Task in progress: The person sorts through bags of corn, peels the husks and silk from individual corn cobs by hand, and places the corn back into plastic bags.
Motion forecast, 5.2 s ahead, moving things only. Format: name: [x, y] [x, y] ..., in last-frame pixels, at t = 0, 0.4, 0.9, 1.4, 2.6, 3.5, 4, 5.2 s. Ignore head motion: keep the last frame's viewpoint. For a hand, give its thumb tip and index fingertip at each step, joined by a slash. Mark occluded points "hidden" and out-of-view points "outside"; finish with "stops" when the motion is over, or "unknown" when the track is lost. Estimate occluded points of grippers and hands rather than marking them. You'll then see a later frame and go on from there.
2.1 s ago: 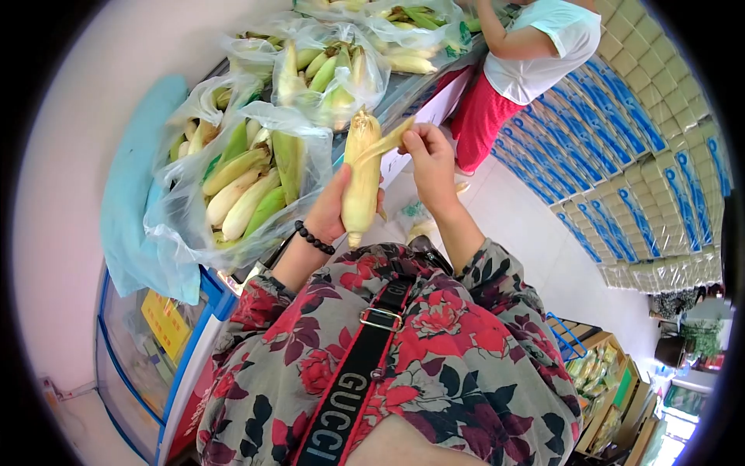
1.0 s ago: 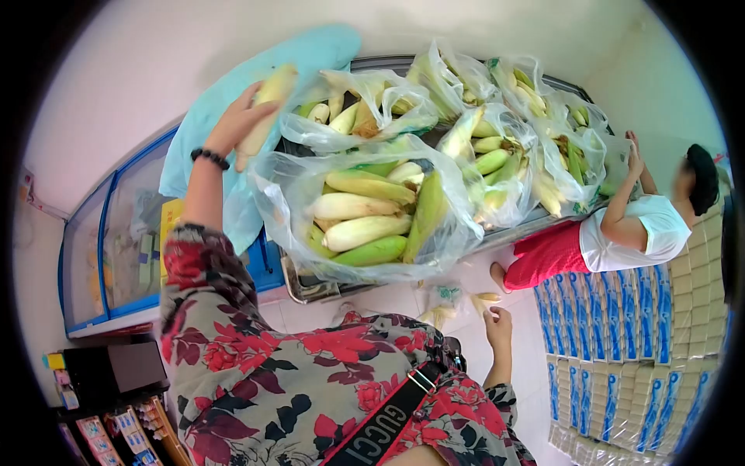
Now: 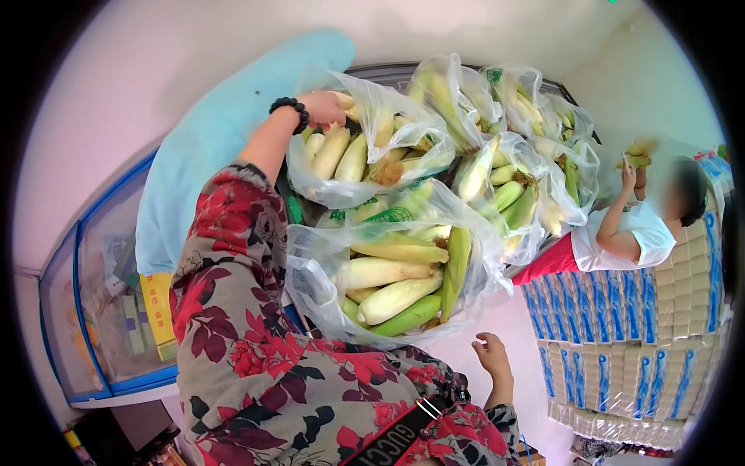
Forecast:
light green corn cob with brown silk: [382, 130] [382, 130] [360, 133] [399, 329] [527, 359] [535, 305] [552, 355] [530, 365]
pale green husk leaf: hidden hidden hidden hidden hidden [545, 389] [505, 381] hidden
clear plastic bag of pale corn: [367, 140] [382, 127] [378, 155] stops
left hand: [339, 120]/[343, 120] [398, 85]/[408, 72] [365, 117]/[371, 121] [387, 333]/[416, 289] [531, 363]/[533, 340] [549, 271]/[544, 272] [569, 327]/[574, 320] [524, 375]/[541, 338]
right hand: [474, 343]/[479, 336] [472, 326]/[477, 316] [475, 344]/[479, 334] [500, 354]/[533, 327] [563, 345]/[567, 342] [547, 406]/[548, 404] [513, 371]/[525, 359] [544, 356]/[544, 356]

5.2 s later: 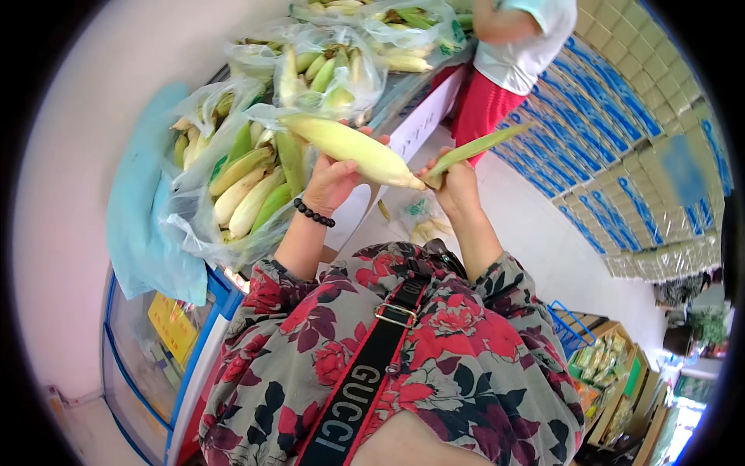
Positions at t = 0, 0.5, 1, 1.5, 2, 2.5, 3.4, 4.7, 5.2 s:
light green corn cob with brown silk: [349, 149] [204, 144] [179, 150] stops
yellow-green corn cob in husk: hidden hidden hidden hidden hidden [181, 99] [197, 99] [326, 177] [324, 185]
narrow green husk leaf: [471, 150] [428, 195] hidden hidden hidden hidden hidden hidden hidden
left hand: [355, 164]/[352, 121] [242, 152]/[218, 128] [186, 135]/[185, 148] [227, 110]/[231, 94] [248, 102]/[249, 92] [152, 105]/[156, 96] [151, 100]/[166, 103] [311, 173]/[328, 142] [321, 180]/[336, 151]
right hand: [441, 154]/[438, 153] [445, 209]/[454, 203] [432, 239]/[440, 233] [431, 240]/[439, 234] [433, 246]/[441, 240] [434, 241]/[440, 234] [414, 191]/[415, 178] [336, 152]/[338, 139] [338, 140]/[339, 145]

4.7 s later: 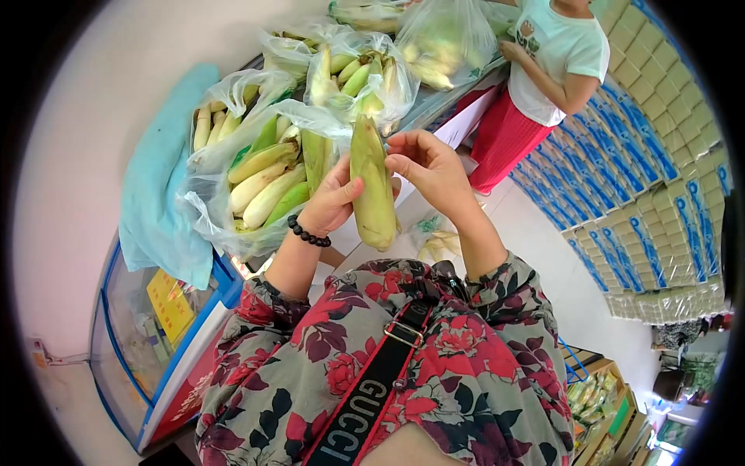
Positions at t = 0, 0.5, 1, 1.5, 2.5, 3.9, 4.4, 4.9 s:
yellow-green corn cob in husk: [371, 184] [365, 193] [392, 194] [390, 183] [403, 151] [188, 127] [213, 106] [218, 117]
left hand: [359, 177]/[376, 147] [365, 187]/[380, 157] [380, 141]/[404, 141] [369, 126]/[392, 135] [344, 108]/[387, 111] [184, 122]/[182, 101] [216, 114]/[215, 94] [225, 168]/[216, 150]
right hand: [389, 159]/[389, 144] [388, 146]/[387, 151] [409, 159]/[413, 155] [398, 175]/[407, 169] [416, 193]/[429, 163] [466, 242]/[476, 233] [457, 267]/[465, 259] [450, 265]/[458, 258]

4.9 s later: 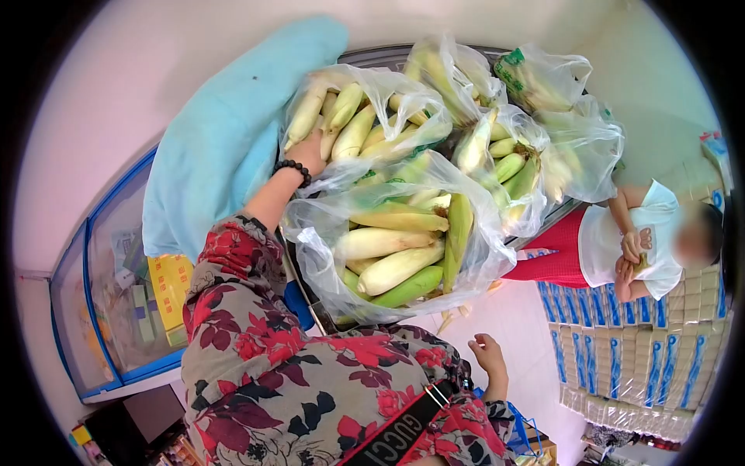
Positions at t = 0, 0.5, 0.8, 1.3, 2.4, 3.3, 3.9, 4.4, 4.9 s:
long green corn cob in husk: hidden hidden hidden hidden [526, 183] [625, 210] [530, 188] [525, 180] [525, 180]
left hand: [320, 158]/[317, 132] [339, 188]/[342, 164] [371, 159]/[378, 144] [381, 138]/[379, 135] [528, 198]/[527, 183] [553, 262]/[548, 233] [538, 194]/[528, 174] [509, 118]/[502, 110] [491, 131]/[469, 113]
right hand: [471, 342]/[477, 336] [467, 324]/[473, 317] [473, 333]/[479, 326] [473, 347]/[479, 342] [521, 184]/[524, 188] [625, 208]/[624, 205] [531, 187]/[533, 202] [478, 101]/[469, 101] [499, 94]/[491, 82]

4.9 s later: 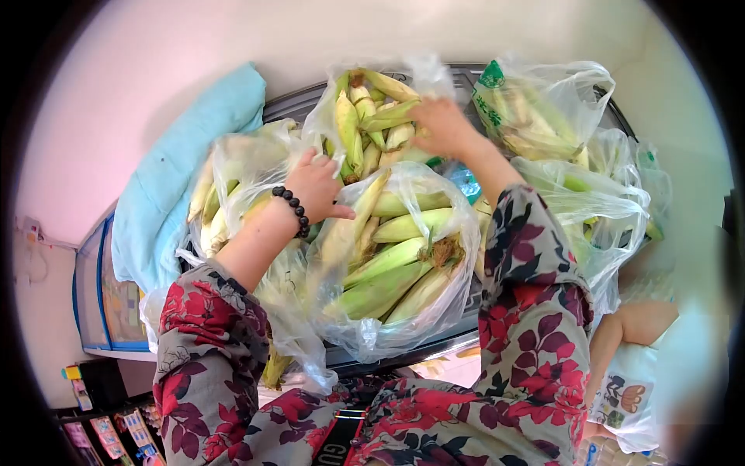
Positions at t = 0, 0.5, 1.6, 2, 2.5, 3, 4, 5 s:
green corn cob with brown silk and blemish: hidden hidden hidden [347, 100] [380, 101] [413, 244] [346, 367] [335, 360]
clear plastic bag of green corn: [375, 120] [383, 125] [376, 119] [375, 114] [357, 125] [291, 127] stops
left hand: [353, 214]/[331, 188] [356, 225]/[347, 183] [320, 206]/[320, 182] [320, 210]/[320, 185] [315, 214]/[319, 184] [363, 262]/[368, 206] [350, 374]/[363, 344] [336, 355]/[370, 337]
right hand: [417, 135]/[413, 114] [430, 105]/[430, 94] [349, 153]/[352, 144] [324, 120]/[331, 119] [365, 92]/[371, 102] [409, 292]/[431, 221] [350, 371]/[364, 364] [363, 368]/[361, 364]

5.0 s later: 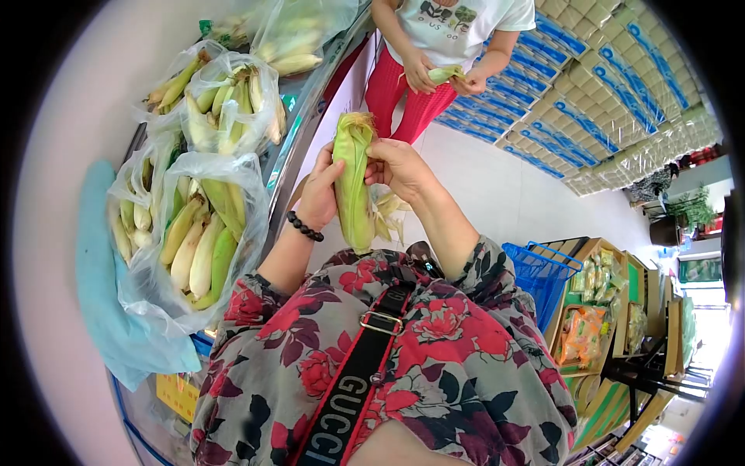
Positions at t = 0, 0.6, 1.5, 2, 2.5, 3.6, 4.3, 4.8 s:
green corn cob with brown silk and blemish: [354, 183] [333, 170] [315, 145] [333, 159] [312, 160] [305, 127] [268, 105] [322, 116]
broad green husk leaves: hidden [366, 140] hidden hidden hidden [421, 175] [427, 163] hidden
left hand: [344, 162]/[344, 139] [294, 130]/[310, 133] [321, 122]/[296, 117] [341, 137]/[314, 126] [299, 147]/[291, 137] [231, 91]/[249, 97] [184, 88]/[206, 88] [264, 79]/[275, 84]
right hand: [368, 148]/[365, 153] [376, 135]/[363, 128] [334, 155]/[341, 134] [345, 146]/[353, 142] [347, 143]/[352, 131] [431, 139]/[438, 164] [428, 144]/[426, 152] [340, 147]/[348, 111]

